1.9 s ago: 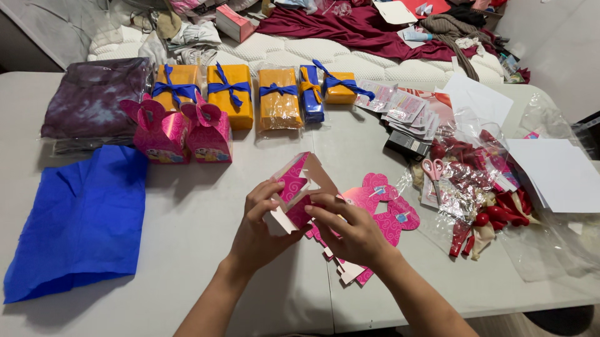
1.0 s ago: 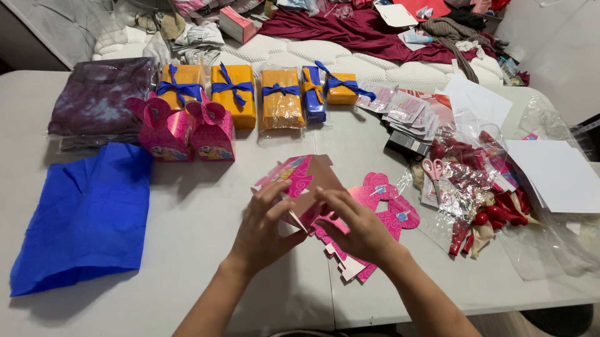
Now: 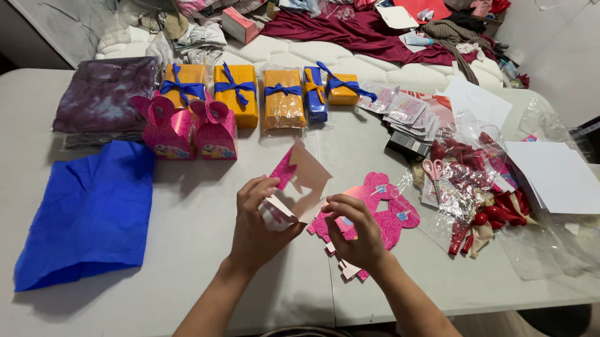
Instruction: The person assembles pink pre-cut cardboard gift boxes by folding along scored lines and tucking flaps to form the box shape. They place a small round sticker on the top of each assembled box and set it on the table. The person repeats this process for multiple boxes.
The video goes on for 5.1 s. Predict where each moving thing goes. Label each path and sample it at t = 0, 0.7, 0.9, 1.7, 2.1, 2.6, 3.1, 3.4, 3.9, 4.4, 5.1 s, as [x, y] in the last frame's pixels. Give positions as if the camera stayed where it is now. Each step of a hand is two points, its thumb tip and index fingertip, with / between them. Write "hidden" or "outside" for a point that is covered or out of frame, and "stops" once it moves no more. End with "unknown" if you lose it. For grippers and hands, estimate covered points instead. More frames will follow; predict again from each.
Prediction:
pink cardboard princess gift box: [295, 187] [302, 187] [305, 190] [303, 192] [298, 192] [297, 198] [296, 203] [294, 201] [297, 201] [296, 203] [298, 207]
left hand: [304, 219]/[272, 189] [309, 228]/[283, 199] [312, 232]/[289, 205] [309, 231]/[287, 203] [310, 232]/[276, 207] [310, 236]/[276, 212] [309, 238]/[273, 215] [307, 234]/[275, 210] [307, 242]/[293, 213] [309, 240]/[301, 210] [308, 261]/[281, 201]
right hand: [326, 218]/[330, 204] [323, 229]/[307, 211] [320, 228]/[313, 203] [321, 229]/[304, 210] [345, 203]/[350, 184] [330, 223]/[317, 194] [325, 217]/[315, 200] [338, 220]/[323, 212] [329, 221]/[313, 209] [330, 215]/[309, 186] [316, 238]/[306, 180]

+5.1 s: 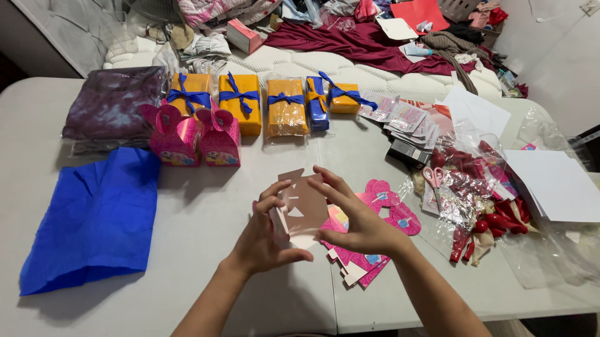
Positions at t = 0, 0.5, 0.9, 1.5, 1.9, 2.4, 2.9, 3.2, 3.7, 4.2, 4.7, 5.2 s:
pink cardboard princess gift box: [300, 208] [291, 206] [290, 206] [291, 208] [294, 204] [320, 172] [316, 170] [302, 180] [298, 185] [297, 193] stops
left hand: [310, 262]/[284, 202] [280, 217]/[269, 205] [276, 214]/[269, 202] [270, 207]/[267, 197] [275, 203]/[268, 175] [318, 232]/[305, 203] [317, 224]/[286, 189] [321, 218]/[284, 183] [309, 223]/[289, 190] [304, 231]/[290, 199] stops
right hand: [318, 238]/[308, 181] [317, 243]/[312, 186] [311, 247]/[303, 199] [310, 248]/[299, 212] [310, 242]/[306, 199] [317, 198]/[359, 158] [324, 207]/[349, 176] [312, 227]/[324, 199] [325, 215]/[327, 191] [318, 224]/[316, 193] [311, 224]/[311, 190] [309, 227]/[308, 198]

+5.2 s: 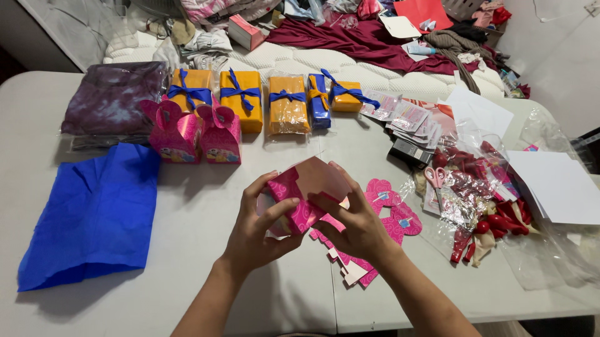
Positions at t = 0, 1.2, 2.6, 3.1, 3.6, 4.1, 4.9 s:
pink cardboard princess gift box: [302, 195] [307, 182] [305, 203] [297, 188] [301, 183] stops
left hand: [303, 232]/[295, 201] [321, 216]/[271, 179] [298, 223]/[279, 159] [299, 221]/[274, 167] [304, 218]/[287, 178] [319, 216]/[305, 182] [308, 216]/[282, 194]
right hand: [310, 227]/[310, 198] [301, 222]/[346, 161] [335, 185]/[329, 163] [317, 221]/[321, 197] [300, 225]/[297, 203] [305, 206]/[313, 200] [326, 223]/[326, 209]

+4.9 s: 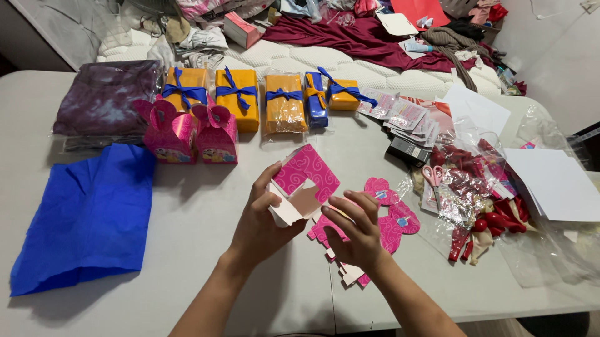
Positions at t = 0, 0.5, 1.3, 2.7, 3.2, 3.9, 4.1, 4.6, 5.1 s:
pink cardboard princess gift box: [301, 185] [305, 187] [304, 187] [306, 194] [292, 174] [287, 168] [289, 168] [287, 170] [299, 179]
left hand: [307, 217]/[280, 196] [310, 221]/[285, 200] [313, 223]/[288, 201] [301, 231]/[276, 167] [295, 217]/[272, 166] [303, 215]/[287, 179] [305, 215]/[288, 179] [304, 215]/[282, 177] [307, 217]/[271, 173]
right hand: [324, 224]/[324, 210] [317, 220]/[315, 198] [321, 214]/[328, 191] [326, 223]/[328, 167] [326, 199]/[318, 188] [318, 193]/[324, 183] [319, 189]/[322, 187] [319, 192]/[317, 184] [320, 194]/[323, 158]

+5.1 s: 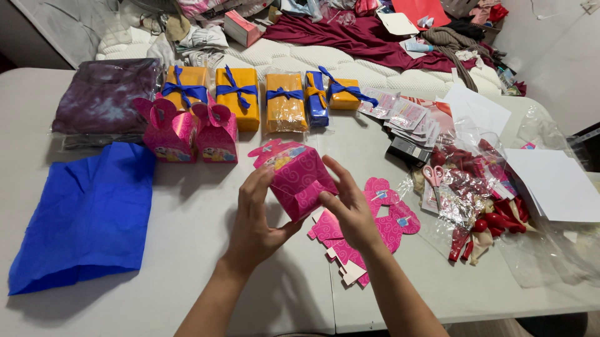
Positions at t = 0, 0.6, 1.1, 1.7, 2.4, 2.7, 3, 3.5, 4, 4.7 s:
pink cardboard princess gift box: [298, 179] [300, 176] [282, 168] [304, 155] [305, 177] [304, 182] [298, 189] [291, 185] [290, 190] [291, 191]
left hand: [306, 218]/[270, 173] [310, 220]/[280, 174] [295, 206]/[243, 172] [314, 231]/[270, 187] [293, 218]/[260, 172] [289, 220]/[266, 172] [289, 220]/[269, 178] [283, 220]/[271, 177] [287, 220]/[271, 178] [289, 217]/[274, 177]
right hand: [320, 194]/[323, 158] [318, 191]/[323, 161] [341, 182]/[311, 178] [340, 177]/[317, 166] [313, 220]/[315, 171] [306, 219]/[309, 188] [301, 220]/[302, 199] [301, 209]/[315, 151] [301, 181]/[298, 157] [304, 174]/[303, 170]

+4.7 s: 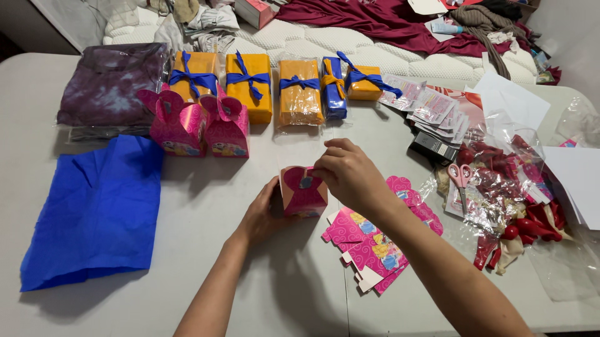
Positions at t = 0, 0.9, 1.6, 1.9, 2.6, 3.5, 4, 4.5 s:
left hand: [300, 217]/[286, 175] [301, 185]/[300, 165] [294, 175]/[288, 175] [294, 175]/[289, 174] [295, 170]/[295, 174] [300, 171]/[298, 177] [298, 170]/[295, 176] [299, 171]/[291, 175]
right hand: [318, 174]/[317, 170] [323, 173]/[315, 169] [317, 175]/[315, 170] [318, 173]/[316, 172] [334, 177]/[343, 149] [332, 178]/[325, 167] [317, 181]/[312, 169] [318, 182]/[314, 168]

